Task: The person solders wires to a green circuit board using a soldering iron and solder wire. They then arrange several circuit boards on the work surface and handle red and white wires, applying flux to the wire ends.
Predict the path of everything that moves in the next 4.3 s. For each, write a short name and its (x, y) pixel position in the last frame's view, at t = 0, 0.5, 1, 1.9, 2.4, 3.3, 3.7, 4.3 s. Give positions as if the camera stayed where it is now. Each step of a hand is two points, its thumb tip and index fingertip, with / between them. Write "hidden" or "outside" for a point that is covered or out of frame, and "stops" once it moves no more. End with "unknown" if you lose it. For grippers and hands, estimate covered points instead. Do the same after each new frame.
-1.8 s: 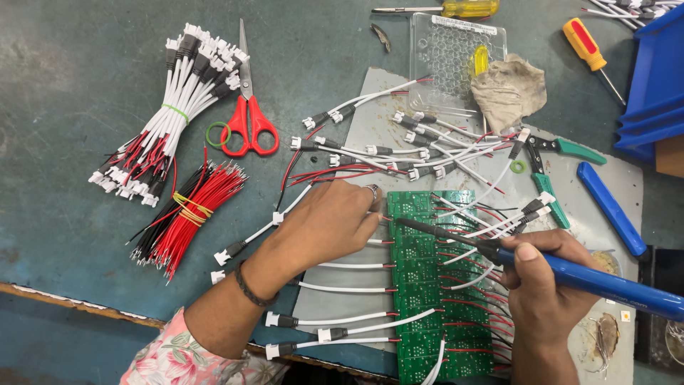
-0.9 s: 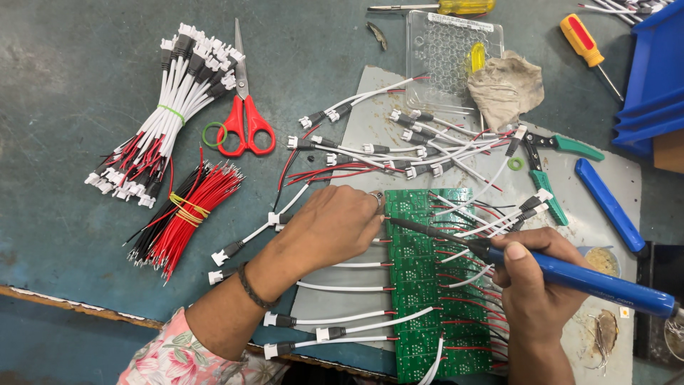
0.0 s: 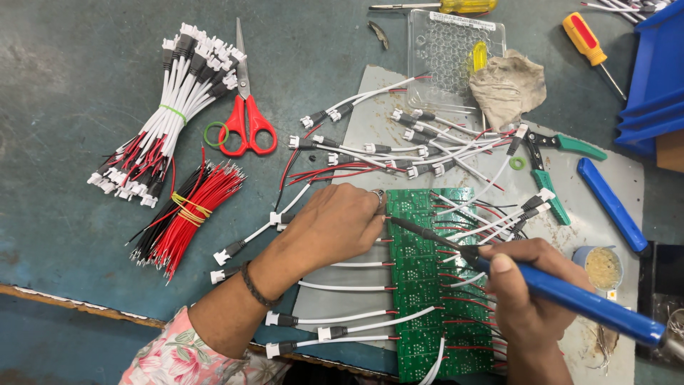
blue soldering iron: (518, 274) (543, 272) outside outside outside (623, 290) (549, 250) (548, 247)
left hand: (380, 219)/(364, 216) (381, 218)/(369, 216) (378, 222)/(371, 215) (375, 220)/(369, 208) (373, 223)/(368, 214) (394, 220)/(389, 214) (392, 214)/(388, 207) (392, 214)/(387, 210)
right hand: (502, 256)/(493, 251) (533, 255)/(519, 255) outside outside outside (632, 280)/(608, 278) (535, 230)/(525, 232) (536, 228)/(527, 230)

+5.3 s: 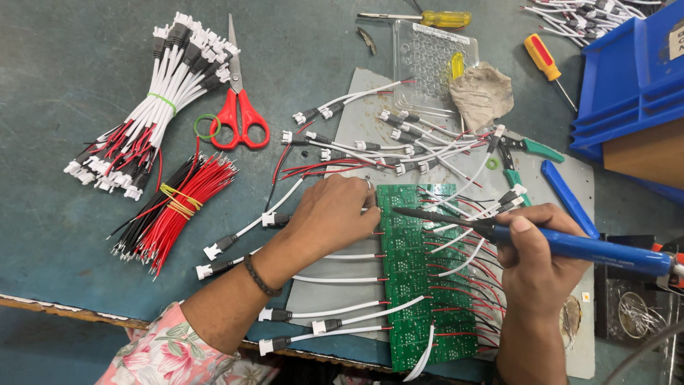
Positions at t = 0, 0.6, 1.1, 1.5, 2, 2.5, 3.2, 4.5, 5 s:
blue soldering iron: (529, 237) (539, 247) (539, 247) (539, 246) (536, 246) (528, 247) (596, 271) outside outside
white connector cable: hidden hidden hidden hidden (240, 268) (240, 268) (242, 262) outside outside
left hand: (370, 211)/(365, 208) (373, 210)/(365, 206) (372, 209)/(363, 206) (355, 176)/(347, 174) (295, 111)/(288, 107) (216, 154)/(210, 163) (225, 279)/(217, 285) outside outside
right hand: (521, 220)/(508, 228) (533, 229)/(515, 233) (531, 230)/(514, 234) (536, 230)/(519, 234) (539, 231)/(532, 233) (544, 235)/(536, 235) (622, 300)/(605, 260) outside outside

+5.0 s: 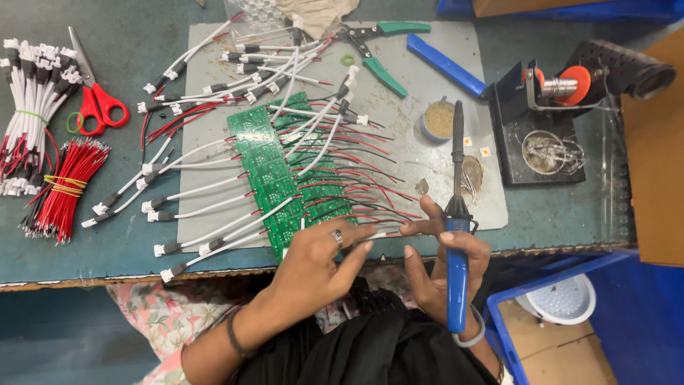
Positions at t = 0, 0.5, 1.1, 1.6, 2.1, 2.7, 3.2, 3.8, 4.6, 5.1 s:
blue soldering iron: (457, 221) (497, 218) (501, 226) (498, 224) (498, 224) (497, 223) (498, 223) (499, 225) (584, 267) (575, 248)
white connector cable: (347, 241) (366, 189) (442, 60) (444, 71) (443, 72) (441, 72) (440, 71) (433, 51) (208, 180) (168, 222)
left hand: (365, 245)/(371, 232) (405, 207)/(409, 195) (443, 109)/(434, 111) (446, 111)/(436, 113) (445, 112)/(436, 113) (445, 112)/(435, 113) (445, 112)/(435, 113) (448, 99)/(444, 99) (228, 186)/(232, 167) (191, 221)/(188, 211)
right hand: (405, 249)/(446, 235) (435, 236)/(484, 228) (451, 223)/(490, 227) (449, 222)/(485, 227) (449, 220)/(485, 226) (450, 221)/(484, 226) (449, 221)/(485, 225) (453, 221)/(487, 227) (594, 273)/(591, 255) (589, 238)/(580, 236)

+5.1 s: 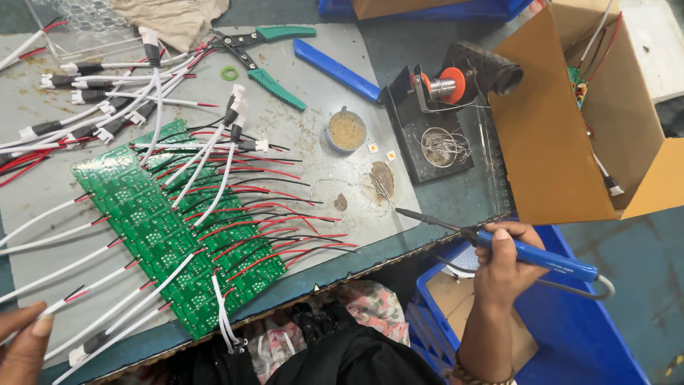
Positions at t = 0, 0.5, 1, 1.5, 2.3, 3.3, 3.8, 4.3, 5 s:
blue soldering iron: (494, 242) (489, 242) (484, 239) (486, 236) (325, 130) (209, 134) (199, 135) (203, 132) (195, 132)
white connector cable: (27, 324) (31, 315) (38, 317) (38, 324) outside outside stops
left hand: (66, 310)/(57, 298) (60, 315)/(48, 308) (59, 326)/(50, 315) (58, 333)/(50, 322) (8, 191)/(2, 179) (23, 180)/(17, 183) (22, 178)/(18, 183) (25, 177)/(18, 186) (26, 179)/(16, 188)
right hand: (502, 231)/(495, 230) (497, 230)/(489, 228) (489, 227)/(483, 225) (491, 223)/(484, 221) (349, 132)/(337, 136) (197, 120)/(208, 124) (186, 123)/(191, 125) (189, 119)/(200, 126) (177, 119)/(187, 123)

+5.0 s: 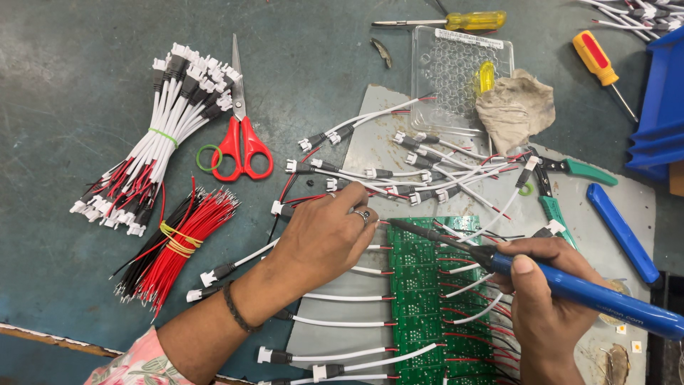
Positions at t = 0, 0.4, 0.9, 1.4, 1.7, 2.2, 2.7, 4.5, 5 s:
blue soldering iron: (524, 271) (533, 272) (526, 275) (522, 282) (524, 282) (524, 280) (520, 282) hidden (505, 263)
white connector cable: (329, 215) (329, 214) (330, 215) (330, 215) (330, 214) (331, 214) (331, 210) (341, 184) (318, 192)
left hand: (375, 228)/(360, 227) (375, 228)/(361, 226) (375, 227)/(362, 226) (374, 226)/(361, 225) (374, 226)/(361, 225) (376, 225)/(362, 224) (377, 227)/(361, 225) (377, 216)/(375, 204) (363, 215)/(357, 207)
right hand: (521, 256)/(511, 253) (530, 259)/(518, 257) (525, 261)/(516, 258) (516, 267)/(508, 261) (519, 270)/(510, 262) (518, 266)/(509, 261) (505, 265)/(498, 258) unknown

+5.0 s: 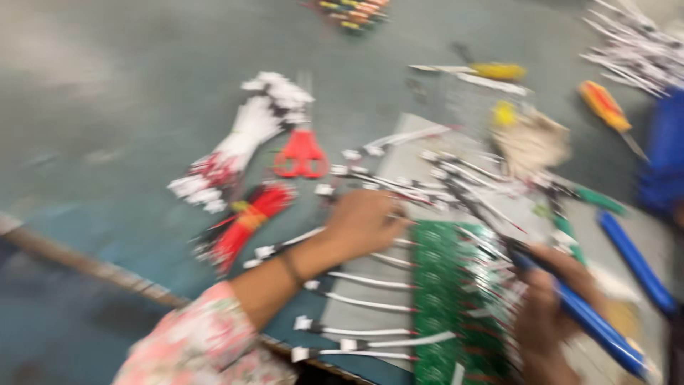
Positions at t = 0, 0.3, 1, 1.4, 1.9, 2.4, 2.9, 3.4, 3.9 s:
blue soldering iron: (540, 276) (532, 259) (583, 249) outside outside hidden hidden hidden hidden
green circuit board panel with wires: (457, 305) (457, 305) (457, 305) (457, 305) (457, 305) (465, 326) (470, 326) (473, 266) (245, 18)
left hand: (408, 227)/(402, 220) (415, 224)/(409, 221) (412, 224)/(406, 222) (411, 224)/(407, 214) (395, 364)/(390, 342) (424, 384)/(412, 356) outside/(419, 351) (400, 357)/(368, 349) (223, 14)/(195, 2)
right hand: (536, 269)/(537, 249) (526, 270)/(534, 243) (586, 265)/(595, 235) outside outside outside outside outside outside/(563, 381)

